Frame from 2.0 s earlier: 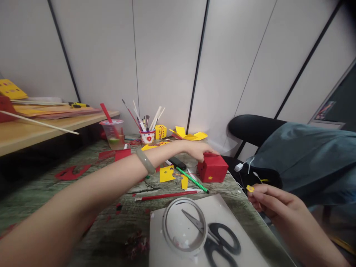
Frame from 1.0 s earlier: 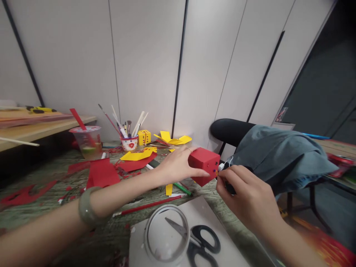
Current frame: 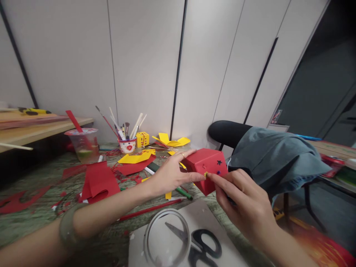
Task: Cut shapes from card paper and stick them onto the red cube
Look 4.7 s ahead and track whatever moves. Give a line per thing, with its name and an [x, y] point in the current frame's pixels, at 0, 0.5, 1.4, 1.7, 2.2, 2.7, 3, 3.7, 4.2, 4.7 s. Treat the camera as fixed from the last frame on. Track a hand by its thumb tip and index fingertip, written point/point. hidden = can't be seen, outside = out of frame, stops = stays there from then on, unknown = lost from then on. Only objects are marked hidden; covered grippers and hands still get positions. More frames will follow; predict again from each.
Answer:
red paper cube: [206, 170] [204, 168] [195, 166] [195, 166] [201, 163] [200, 163] [199, 163] [200, 162] [198, 166] [200, 171]
small yellow paper cutout: [206, 174] [202, 175] [198, 172] [200, 169] [203, 166] [202, 166] [202, 167] [202, 165] hidden hidden
left hand: [206, 176]/[200, 150] [200, 175]/[197, 148] [174, 162]/[176, 158] [192, 168]/[193, 150] [204, 159]/[199, 150] [205, 161]/[198, 150] [205, 160]/[198, 149] [205, 159]/[198, 149] [205, 159]/[201, 152] [206, 160]/[202, 155]
right hand: [221, 190]/[211, 176] [221, 191]/[209, 179] [230, 208]/[221, 204] [209, 184]/[205, 183] [207, 170]/[206, 163] [206, 170]/[204, 168] [207, 170]/[204, 168] [207, 169]/[206, 169] [206, 171]/[200, 168] [208, 171]/[202, 173]

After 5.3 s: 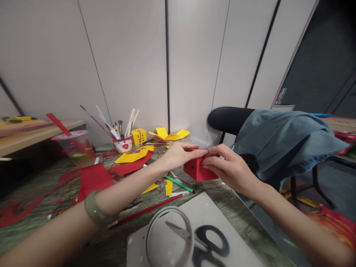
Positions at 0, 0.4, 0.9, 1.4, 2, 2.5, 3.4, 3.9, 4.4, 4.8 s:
red paper cube: [201, 165] [203, 164] [203, 170] [204, 171] [204, 161] [207, 156] [199, 156] [196, 156] stops
small yellow paper cutout: hidden [205, 161] [204, 165] [205, 166] [205, 162] [208, 160] [198, 163] [198, 162] [198, 162] hidden
left hand: [206, 151]/[205, 150] [206, 147]/[207, 151] [208, 151]/[207, 156] [211, 151]/[208, 157] [210, 149]/[205, 144] [213, 150]/[204, 137] [198, 150]/[197, 142] [173, 171]/[178, 169] unknown
right hand: [210, 163]/[204, 166] [213, 162]/[207, 160] [217, 169]/[208, 165] [217, 170]/[208, 165] [216, 165]/[211, 161] [218, 172]/[210, 165] [248, 184]/[242, 178] [221, 239]/[212, 232] [213, 181]/[208, 170] [195, 145]/[196, 142]

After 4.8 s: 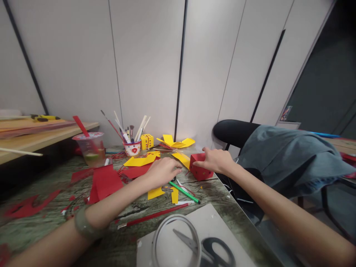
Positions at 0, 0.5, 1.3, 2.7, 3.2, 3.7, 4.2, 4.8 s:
red paper cube: [201, 167] [198, 158] [193, 159] [207, 169] [207, 169] [205, 167] [202, 169] [197, 166]
left hand: [181, 171]/[181, 167] [190, 172]/[191, 150] [174, 167]/[185, 170] [181, 186]/[181, 182] [181, 185]/[181, 182] [181, 186]/[180, 183] [183, 186]/[179, 185] [184, 186]/[181, 186]
right hand: [202, 156]/[203, 153] [209, 162]/[200, 142] [204, 174]/[200, 140] [207, 158]/[207, 154] [208, 159]/[206, 156] [209, 159]/[206, 156] [206, 158]/[206, 155] [200, 157]/[199, 153]

